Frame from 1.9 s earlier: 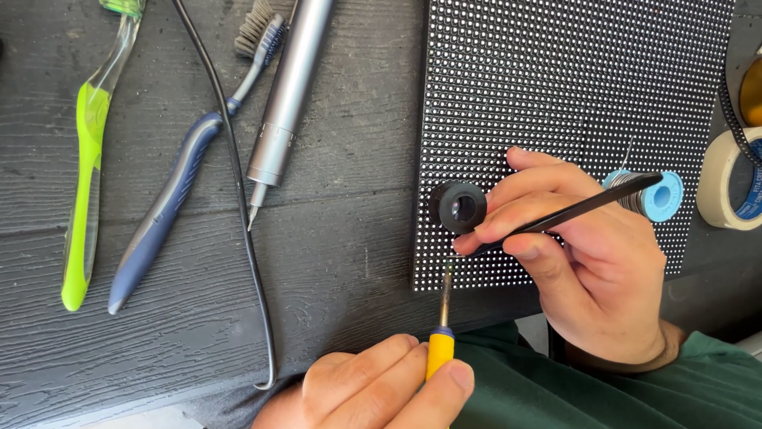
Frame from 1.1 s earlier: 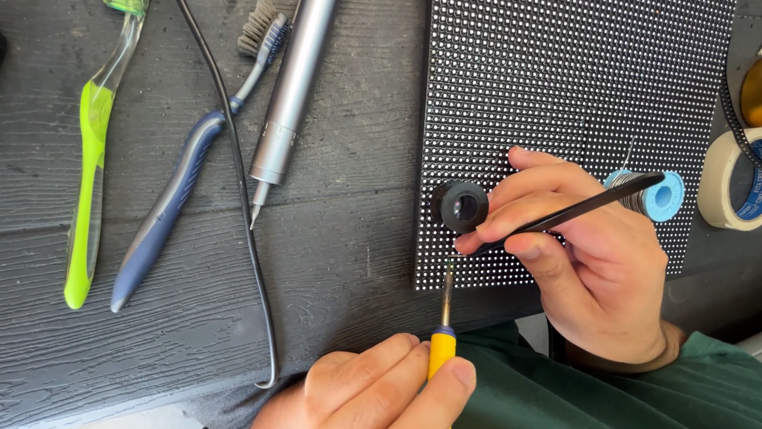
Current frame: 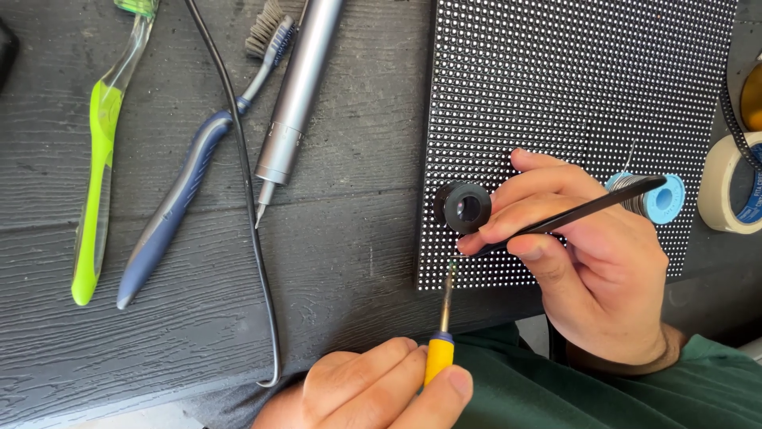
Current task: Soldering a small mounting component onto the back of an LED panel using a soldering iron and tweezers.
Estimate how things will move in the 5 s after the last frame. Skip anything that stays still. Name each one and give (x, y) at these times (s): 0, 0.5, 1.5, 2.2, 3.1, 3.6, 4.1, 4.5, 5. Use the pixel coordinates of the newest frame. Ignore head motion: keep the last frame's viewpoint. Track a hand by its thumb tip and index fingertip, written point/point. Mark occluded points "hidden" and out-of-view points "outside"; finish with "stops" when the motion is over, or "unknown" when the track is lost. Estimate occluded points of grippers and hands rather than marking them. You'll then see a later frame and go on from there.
left hand: (443, 354)/(455, 368) (438, 354)/(452, 364) (443, 356)/(459, 366) (445, 356)/(459, 366) (437, 362)/(452, 372) (433, 362)/(449, 371) (432, 366)/(446, 374) (438, 373)/(458, 373) (442, 372)/(456, 368)

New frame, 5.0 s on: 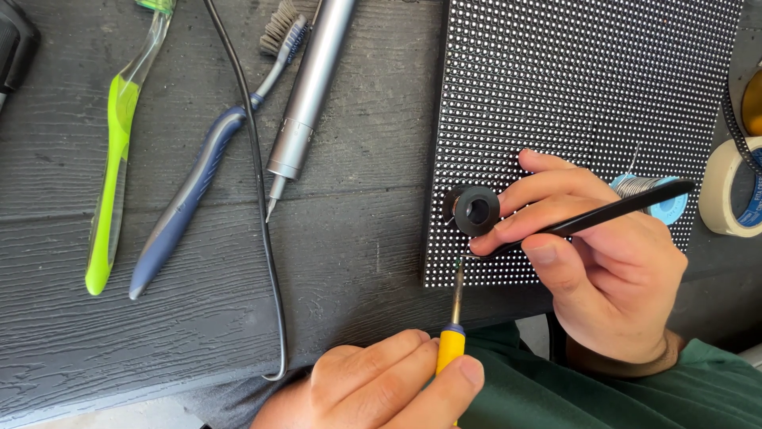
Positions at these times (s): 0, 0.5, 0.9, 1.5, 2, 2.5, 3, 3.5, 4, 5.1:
black tweezers: (587, 219) (585, 221) (583, 223) (581, 225) stops
left hand: (452, 366)/(466, 360) (446, 362)/(461, 360) (444, 361)/(459, 363) (445, 361)/(461, 364) (443, 362)/(459, 363) (441, 363)/(457, 365) (437, 370)/(454, 365) stops

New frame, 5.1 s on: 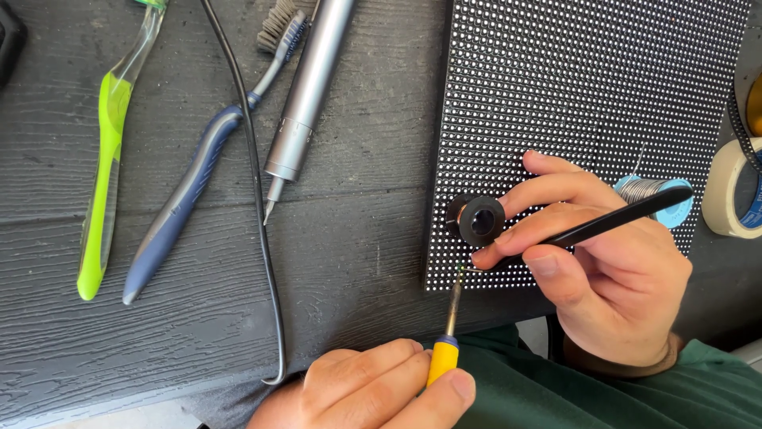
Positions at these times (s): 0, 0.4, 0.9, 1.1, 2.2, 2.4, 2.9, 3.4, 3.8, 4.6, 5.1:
yellow and blue soldering iron: (443, 360) (445, 359) (445, 359) (445, 360) (446, 357) (446, 357) (445, 358) (444, 357) (443, 359) outside outside
black tweezers: (587, 230) (587, 230) (584, 230) (584, 230) (582, 233) (583, 233) (583, 232) (583, 231) (582, 230) (603, 230) outside
left hand: (440, 376)/(457, 372) (440, 378)/(458, 368) (441, 377)/(457, 370) (442, 376)/(457, 372) (440, 374)/(456, 367) (440, 374)/(456, 370) (439, 374)/(457, 372) (438, 375)/(456, 370) (437, 376)/(453, 371) outside outside
right hand: (539, 246)/(502, 244) (540, 247)/(504, 244) (538, 241)/(499, 245) (540, 243)/(502, 243) (542, 248)/(502, 248) (542, 247)/(501, 249) (538, 246)/(501, 244) (538, 246)/(501, 244) (539, 246)/(500, 244) (628, 302)/(568, 280) outside

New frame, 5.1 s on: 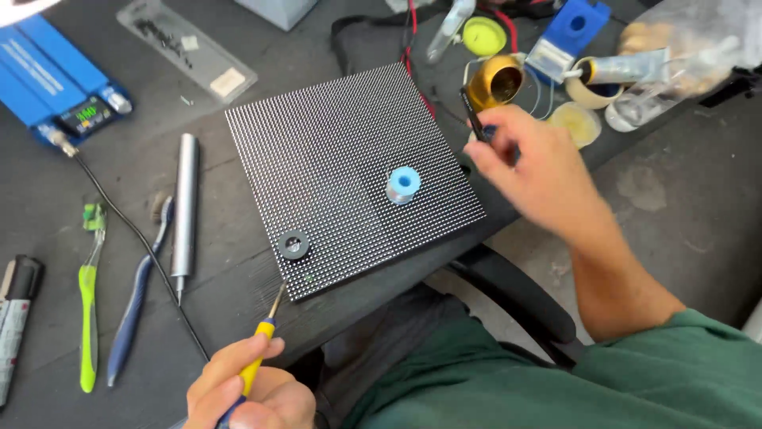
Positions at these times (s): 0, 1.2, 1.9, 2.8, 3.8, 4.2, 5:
yellow and blue soldering iron: (252, 362) (241, 340) (218, 378) (164, 417) (261, 337) (278, 337) (273, 333)
black tweezers: (475, 122) (504, 143) stops
blue spool of solder wire: (402, 186) (402, 186) (402, 186) (372, 272) (369, 242) (376, 244) (366, 247)
left hand: (230, 416)/(229, 379) (219, 370)/(234, 332) (218, 407)/(205, 389) (194, 417)/outside (251, 369)/(275, 342) (284, 347)/(283, 340) (274, 348)/(276, 333)
right hand: (472, 149)/(480, 127) (646, 78)/(632, 65) (429, 208)/(429, 151) (304, 310)/(301, 294) (296, 270)/(292, 270) (303, 272)/(300, 265) (288, 268)/(290, 266)

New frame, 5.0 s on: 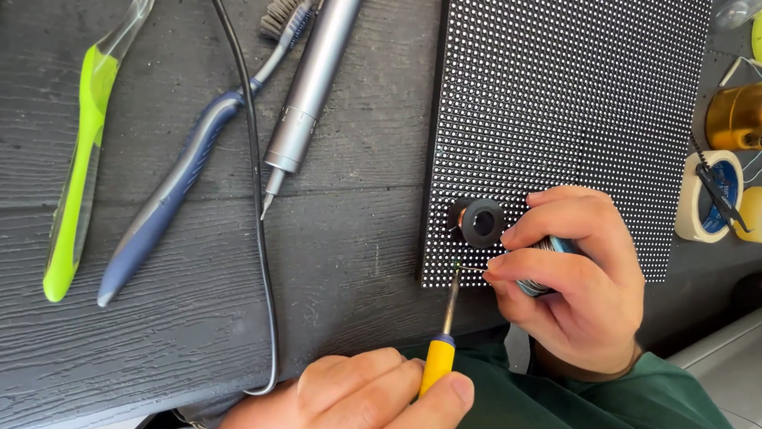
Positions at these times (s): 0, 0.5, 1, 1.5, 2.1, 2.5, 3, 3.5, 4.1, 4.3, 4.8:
left hand: (426, 381)/(457, 376) (432, 379)/(459, 371) (437, 379)/(462, 369) (441, 377)/(461, 369) (433, 365)/(458, 373) (432, 361)/(458, 380) (433, 366)/(459, 375) (436, 366)/(456, 377) (432, 359)/(448, 383) stops

